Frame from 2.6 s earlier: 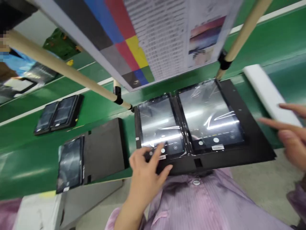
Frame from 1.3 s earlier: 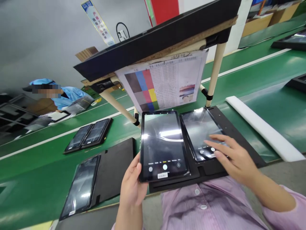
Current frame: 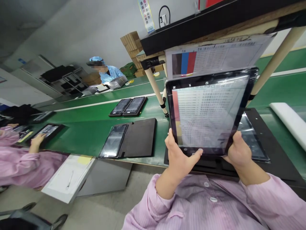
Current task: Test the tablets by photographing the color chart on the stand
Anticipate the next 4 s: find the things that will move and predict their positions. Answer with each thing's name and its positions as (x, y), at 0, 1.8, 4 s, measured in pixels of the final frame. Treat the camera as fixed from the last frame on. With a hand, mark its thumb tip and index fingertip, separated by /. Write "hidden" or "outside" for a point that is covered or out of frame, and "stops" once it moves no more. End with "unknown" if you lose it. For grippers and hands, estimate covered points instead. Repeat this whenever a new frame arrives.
black tablet: (208, 115) (190, 137) (186, 137)
black tablet: (120, 107) (120, 107) (138, 101)
black tablet: (135, 105) (135, 105) (155, 101)
black foam tray: (128, 107) (128, 107) (149, 105)
left hand: (200, 148)/(170, 128) (174, 133)/(173, 129) (144, 104)/(144, 106)
right hand: (235, 127)/(211, 120) (247, 62)/(246, 64) unknown

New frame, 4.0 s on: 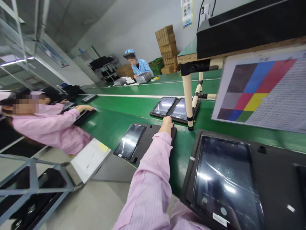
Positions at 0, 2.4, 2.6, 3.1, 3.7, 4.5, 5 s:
black tablet: (301, 185) outside (293, 172) (285, 163) (287, 169) outside outside
black tablet: (164, 106) (131, 135) stops
black tablet: (182, 109) (155, 139) stops
black foam tray: (174, 111) (143, 140) stops
left hand: (168, 109)/(168, 111) (219, 227)/(205, 174) outside/(216, 167) outside/(226, 195) outside/(219, 185) (274, 217)/(248, 182) outside/(288, 180)

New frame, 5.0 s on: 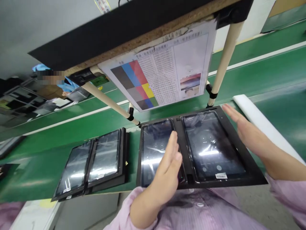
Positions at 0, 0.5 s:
left hand: (177, 152)/(175, 135) (152, 156)/(156, 147)
right hand: (235, 121)/(218, 112) (225, 144)/(208, 130)

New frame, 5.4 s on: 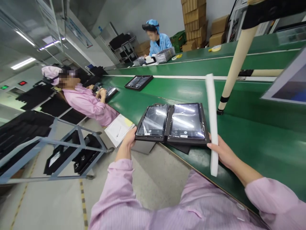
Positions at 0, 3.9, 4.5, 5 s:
black tablet: (153, 121) (257, 154) (243, 149) (270, 160)
black foam tray: (170, 125) outside stops
white foam strip: (213, 125) outside outside outside
left hand: (139, 125)/(140, 127) (249, 188)/(258, 175) (230, 157)/(214, 142) (252, 162)/(239, 150)
right hand: (206, 143)/(205, 138) outside outside outside

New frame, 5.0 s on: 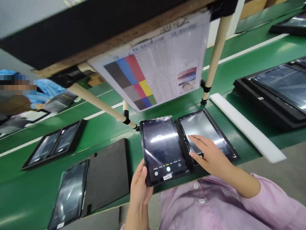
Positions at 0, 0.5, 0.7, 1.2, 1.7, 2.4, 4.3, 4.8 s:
black tablet: (163, 149) (164, 127) (171, 129) (174, 129) (169, 132) (170, 132) (155, 161) (155, 161)
left hand: (147, 167)/(148, 158) (143, 187)/(129, 158) (178, 174)/(129, 160) (183, 170)/(131, 164) (174, 175)/(131, 163) (172, 181)/(132, 162) unknown
right hand: (192, 151)/(187, 137) (201, 139)/(176, 141) (202, 140)/(179, 143) (204, 142)/(180, 144) (205, 144)/(177, 144) (207, 142)/(179, 142) unknown

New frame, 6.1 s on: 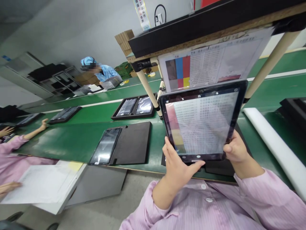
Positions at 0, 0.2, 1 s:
black tablet: (202, 123) (202, 122) (221, 135)
left hand: (202, 158)/(164, 137) (192, 160)/(165, 134) (195, 138)/(190, 131)
right hand: (224, 146)/(215, 127) (226, 146)/(215, 126) (264, 118)/(240, 105)

